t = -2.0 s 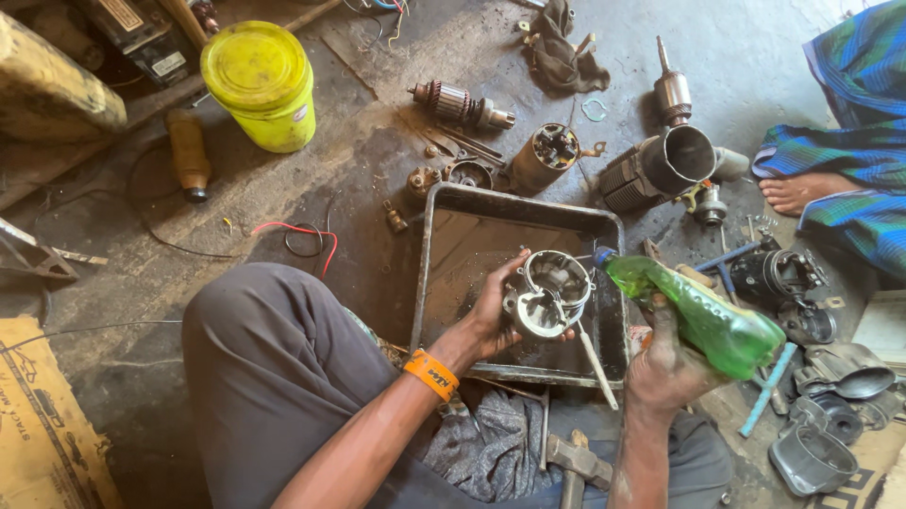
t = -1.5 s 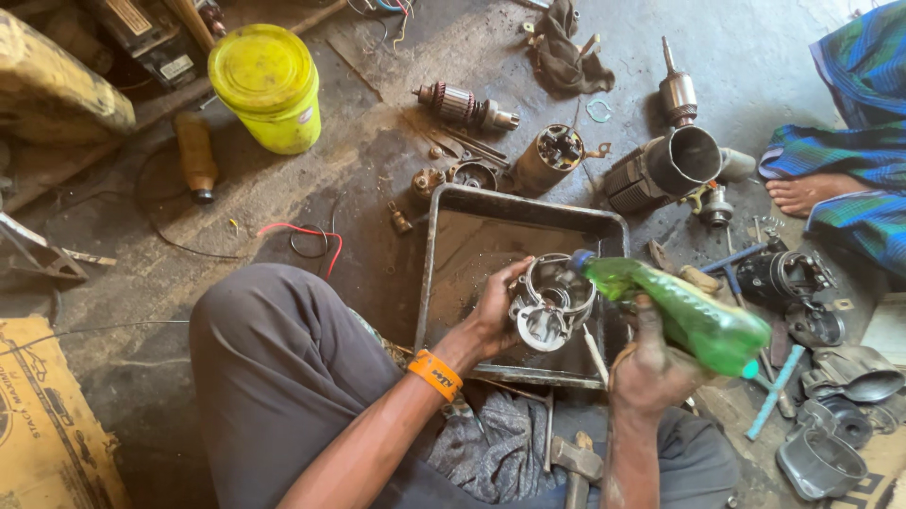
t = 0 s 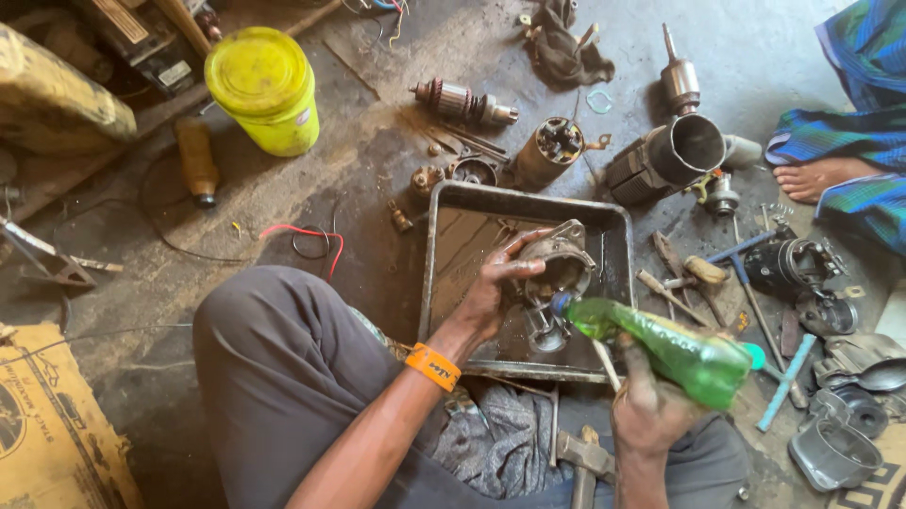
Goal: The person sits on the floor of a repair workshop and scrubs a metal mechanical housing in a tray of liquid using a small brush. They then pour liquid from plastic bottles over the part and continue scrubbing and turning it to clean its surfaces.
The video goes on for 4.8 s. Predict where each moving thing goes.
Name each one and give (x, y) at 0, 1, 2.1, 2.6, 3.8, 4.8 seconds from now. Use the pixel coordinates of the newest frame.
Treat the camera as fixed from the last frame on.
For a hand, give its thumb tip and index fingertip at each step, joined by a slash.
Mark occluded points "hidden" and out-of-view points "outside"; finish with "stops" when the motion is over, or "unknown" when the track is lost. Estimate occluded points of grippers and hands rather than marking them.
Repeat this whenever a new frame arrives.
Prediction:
silver metal motor housing: (552, 280) (545, 276) (547, 288) (551, 288) (529, 263) (515, 302)
green plastic bottle with blue cap: (665, 348) (673, 320) (679, 312) (679, 303) (676, 292) (751, 310)
left hand: (538, 266)/(555, 234) (538, 256)/(543, 229) (533, 249)/(544, 249) (534, 246)/(547, 263) (553, 266)/(531, 229) (502, 263)/(505, 269)
right hand: (638, 339)/(687, 320) (642, 315)/(700, 311) (645, 299)/(693, 290) (641, 290)/(690, 281) (656, 295)/(689, 268) (708, 319)/(745, 290)

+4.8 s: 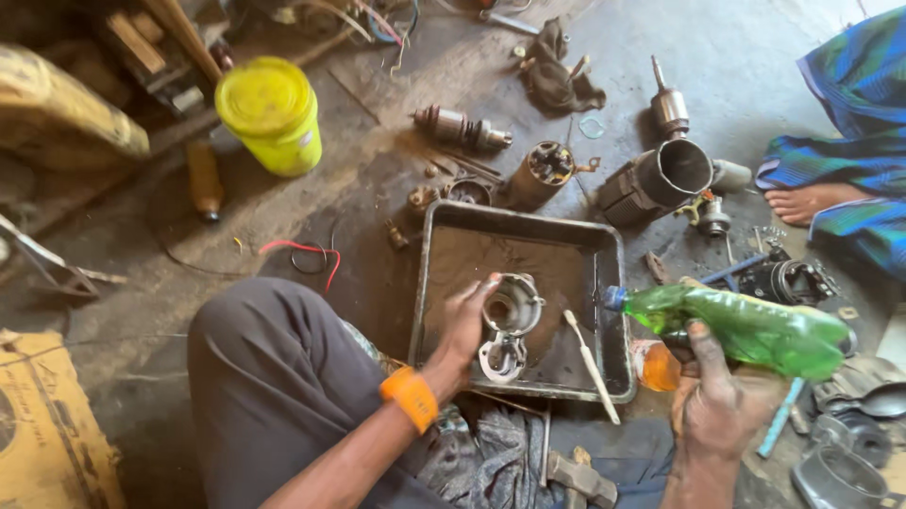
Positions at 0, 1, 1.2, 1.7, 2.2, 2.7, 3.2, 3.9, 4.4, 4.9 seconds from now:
silver metal motor housing: (508, 320) (548, 335) (548, 338) (540, 333) (541, 336) (540, 339) (510, 331) (528, 255) (535, 261) (492, 287)
green plastic bottle with blue cap: (736, 327) (680, 334) (666, 333) (645, 355) (670, 339) (659, 339) (664, 346) (642, 331) (612, 300) (601, 318)
left hand: (495, 281)/(499, 287) (521, 289)/(550, 307) (523, 288)/(550, 308) (519, 285)/(544, 304) (525, 284)/(535, 291) (528, 293)/(537, 299) (493, 282)/(525, 291) (548, 294)/(518, 199) (538, 303)/(520, 222) (493, 249)/(490, 247)
right hand: (695, 335)/(730, 307) (646, 324)/(681, 310) (630, 334)/(662, 311) (625, 350)/(669, 331) (637, 343)/(669, 327) (632, 334)/(671, 323) (658, 355)/(656, 336) (637, 338)/(639, 319) (608, 311)/(614, 303) (605, 332)/(606, 321)

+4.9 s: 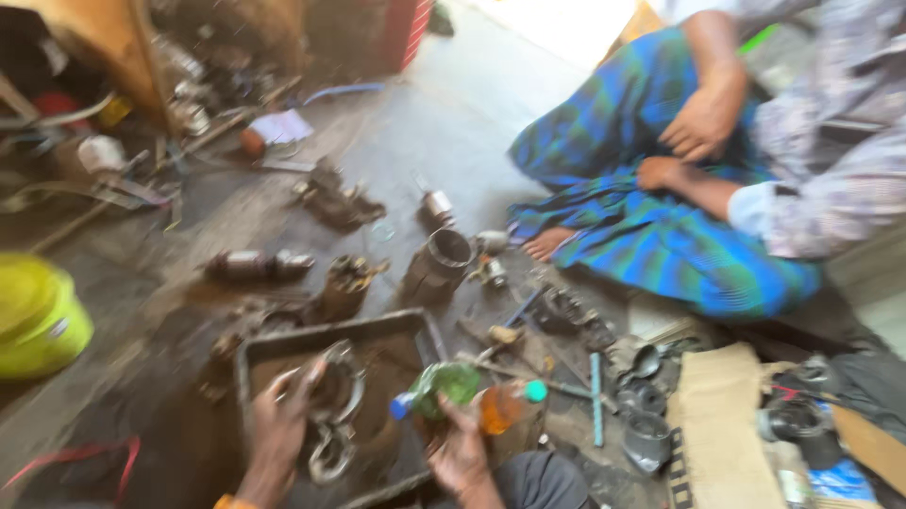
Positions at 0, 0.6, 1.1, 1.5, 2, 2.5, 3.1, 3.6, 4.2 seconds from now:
silver metal motor housing: (331, 403) (390, 415) (393, 432) (384, 422) (390, 428) (393, 426) (384, 412) (377, 414) (374, 411)
green plastic bottle with blue cap: (442, 389) (443, 364) (451, 376) (470, 370) (458, 379) (470, 388) (465, 431) (453, 410) (468, 417)
left hand: (319, 367)/(319, 365) (366, 359)/(376, 373) (379, 363)/(380, 413) (356, 369)/(374, 416) (362, 378)/(392, 407) (371, 379)/(398, 407) (365, 373)/(381, 386) (359, 380)/(376, 380) (356, 373)/(367, 386)
right hand: (449, 400)/(447, 390) (426, 344)/(437, 317) (432, 379)/(453, 353) (441, 381)/(460, 347) (435, 389)/(450, 373) (445, 392)/(467, 370) (438, 447)/(470, 397) (431, 430)/(457, 398) (442, 428)/(469, 396)

